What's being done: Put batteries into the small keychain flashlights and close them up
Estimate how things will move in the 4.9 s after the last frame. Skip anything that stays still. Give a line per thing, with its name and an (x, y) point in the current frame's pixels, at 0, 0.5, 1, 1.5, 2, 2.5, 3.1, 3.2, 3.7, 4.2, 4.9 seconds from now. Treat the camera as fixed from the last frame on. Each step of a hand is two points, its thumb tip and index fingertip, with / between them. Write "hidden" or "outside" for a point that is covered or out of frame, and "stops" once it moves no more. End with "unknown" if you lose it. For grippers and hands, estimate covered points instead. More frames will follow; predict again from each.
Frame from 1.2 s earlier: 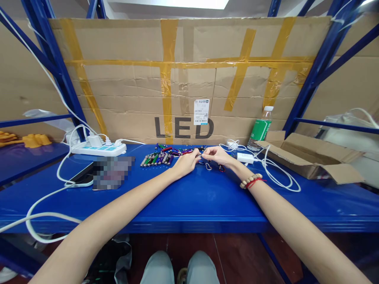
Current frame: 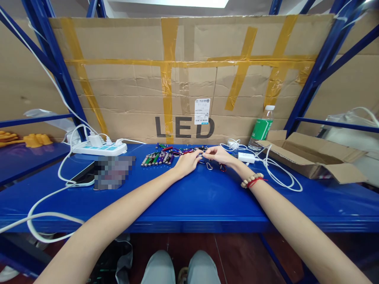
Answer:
left hand: (201, 157)/(204, 153) (201, 157)/(202, 155) (201, 157)/(202, 156) (201, 156)/(202, 156) (201, 154)/(202, 153) (200, 157)/(201, 160) (199, 158)/(199, 160) (199, 158)/(200, 160) (200, 158)/(200, 160) (200, 157)/(201, 156) (199, 153)/(201, 152)
right hand: (201, 155)/(206, 158) (202, 155)/(208, 158) (202, 154)/(208, 158) (201, 153)/(207, 157) (202, 153)/(200, 150) (202, 158)/(203, 156) (200, 158)/(206, 159) (200, 158)/(206, 159) (200, 157)/(205, 160) (198, 154)/(208, 158) (201, 153)/(199, 150)

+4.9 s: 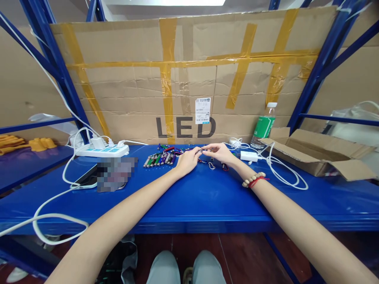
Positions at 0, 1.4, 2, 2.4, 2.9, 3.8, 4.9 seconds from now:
left hand: (200, 152)/(202, 152) (202, 156)/(204, 159) stops
right hand: (203, 153)/(201, 150) (203, 155)/(206, 157) (202, 155)/(206, 157) (203, 152)/(202, 154) (204, 152)/(202, 152) (203, 152)/(200, 149) (204, 155)/(203, 154)

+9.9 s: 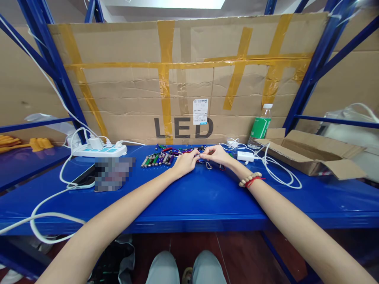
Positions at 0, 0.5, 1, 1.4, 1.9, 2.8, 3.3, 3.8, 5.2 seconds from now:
purple keychain flashlight: (198, 155) (199, 154) (199, 153) (198, 150) (192, 153) (200, 163) (203, 168) (204, 170) (192, 154)
left hand: (199, 157)/(200, 156) (199, 156)/(200, 155) (199, 156)/(200, 155) (199, 155)/(199, 153) (195, 154)/(193, 151) (202, 163)/(199, 166) (206, 167)/(200, 172) (207, 171)/(201, 173) (195, 151)/(194, 159)
right hand: (199, 157)/(204, 158) (199, 156)/(204, 158) (199, 152)/(202, 157) (199, 148)/(201, 155) (203, 155)/(201, 152) (199, 154)/(193, 152) (193, 156)/(187, 149) (195, 154)/(195, 149) (199, 157)/(199, 158)

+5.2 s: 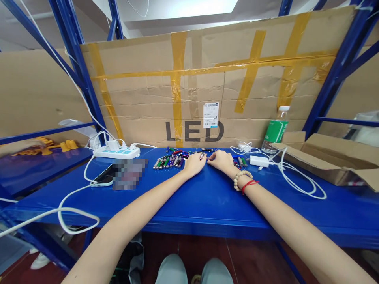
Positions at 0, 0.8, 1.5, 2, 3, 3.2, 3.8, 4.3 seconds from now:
purple keychain flashlight: (202, 157) (200, 156) (199, 153) (195, 153) (199, 153) stops
left hand: (205, 155)/(204, 163) (204, 153)/(203, 162) (202, 150)/(200, 158) (198, 147)/(197, 158) (202, 149)/(199, 160) (202, 149)/(201, 157) (203, 154)/(203, 161) (201, 153)/(201, 159)
right hand: (209, 161)/(209, 161) (206, 160)/(207, 162) (202, 152)/(198, 154) (201, 157)/(199, 154) (202, 154)/(203, 158) (204, 150)/(203, 153) (203, 150)/(199, 148) (202, 150)/(199, 148)

